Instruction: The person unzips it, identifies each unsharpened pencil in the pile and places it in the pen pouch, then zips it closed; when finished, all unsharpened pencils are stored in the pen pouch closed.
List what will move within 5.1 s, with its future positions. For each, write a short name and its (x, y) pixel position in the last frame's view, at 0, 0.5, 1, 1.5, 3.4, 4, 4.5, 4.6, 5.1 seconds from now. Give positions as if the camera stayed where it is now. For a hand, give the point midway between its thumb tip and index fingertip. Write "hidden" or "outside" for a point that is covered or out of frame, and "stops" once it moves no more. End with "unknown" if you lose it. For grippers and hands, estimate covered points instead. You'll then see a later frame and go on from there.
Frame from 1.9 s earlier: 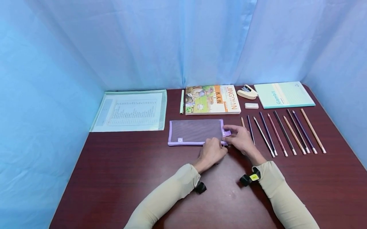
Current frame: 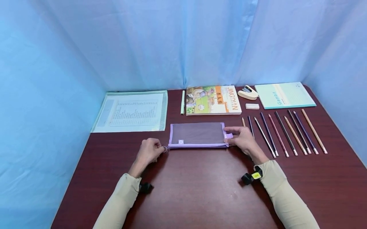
purple mesh pen pouch: (198, 135) (198, 135) (197, 135) (197, 137) (190, 140) stops
tan unsharpened pencil: (314, 131) (314, 131) (314, 131) (314, 131) (318, 130) (268, 129) (216, 139) (211, 140) (202, 142)
left hand: (165, 149) (171, 144) (188, 140) (193, 146) (198, 137) (200, 137) stops
right hand: (227, 135) (226, 135) (226, 135) (225, 135) (320, 129) (268, 124) (219, 134) (213, 134) (205, 132)

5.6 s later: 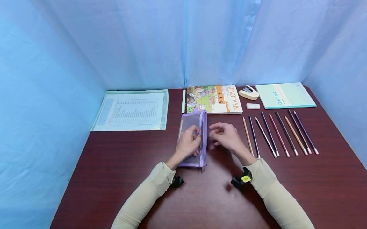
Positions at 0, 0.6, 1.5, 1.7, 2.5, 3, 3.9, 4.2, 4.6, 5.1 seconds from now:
dark striped unsharpened pencil: (299, 132) (299, 132) (299, 132) (300, 131) (299, 128) (276, 129) (218, 142) (208, 139) (203, 140) hidden
right hand: (213, 131) (266, 122) (303, 127) (303, 128) (297, 123) (277, 123) (218, 136) (209, 132) (205, 131) (215, 131)

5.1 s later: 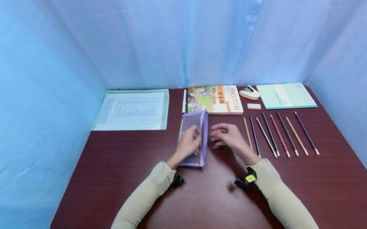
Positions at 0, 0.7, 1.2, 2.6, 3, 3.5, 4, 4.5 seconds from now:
black unsharpened pencil: (287, 134) (287, 134) (287, 134) (286, 130) (269, 132) (235, 139) (208, 141) (203, 139)
right hand: (216, 131) (267, 125) (287, 124) (286, 122) (271, 125) (235, 130) (209, 131) (207, 128)

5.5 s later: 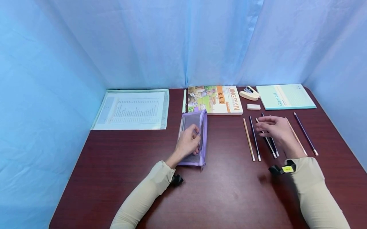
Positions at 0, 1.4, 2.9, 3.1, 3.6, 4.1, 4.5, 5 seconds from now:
dark blue unsharpened pencil: (271, 137) (272, 135) (208, 141) (204, 141) hidden hidden hidden hidden
right hand: (259, 122) (273, 128) (209, 133) (206, 132) (205, 133) (230, 129) (253, 127) (258, 137)

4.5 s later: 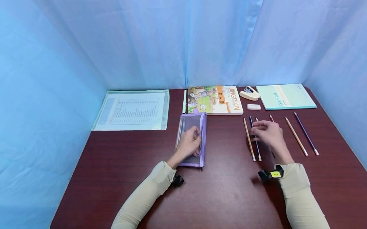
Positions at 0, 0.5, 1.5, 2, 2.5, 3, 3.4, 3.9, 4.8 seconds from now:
purple mesh pen pouch: (191, 140) (191, 140) (191, 141) (191, 140) (191, 140) (191, 141) (191, 141) (194, 144) (197, 146)
dark blue unsharpened pencil: (255, 138) (256, 138) (237, 137) (211, 143) (204, 142) hidden hidden hidden hidden
left hand: (203, 136) (203, 137) (203, 137) (203, 137) (203, 137) (203, 137) (204, 138) (207, 141) (197, 168)
right hand: (254, 127) (259, 136) (238, 130) (213, 136) (207, 132) (211, 129) (213, 116) (208, 118) (218, 122)

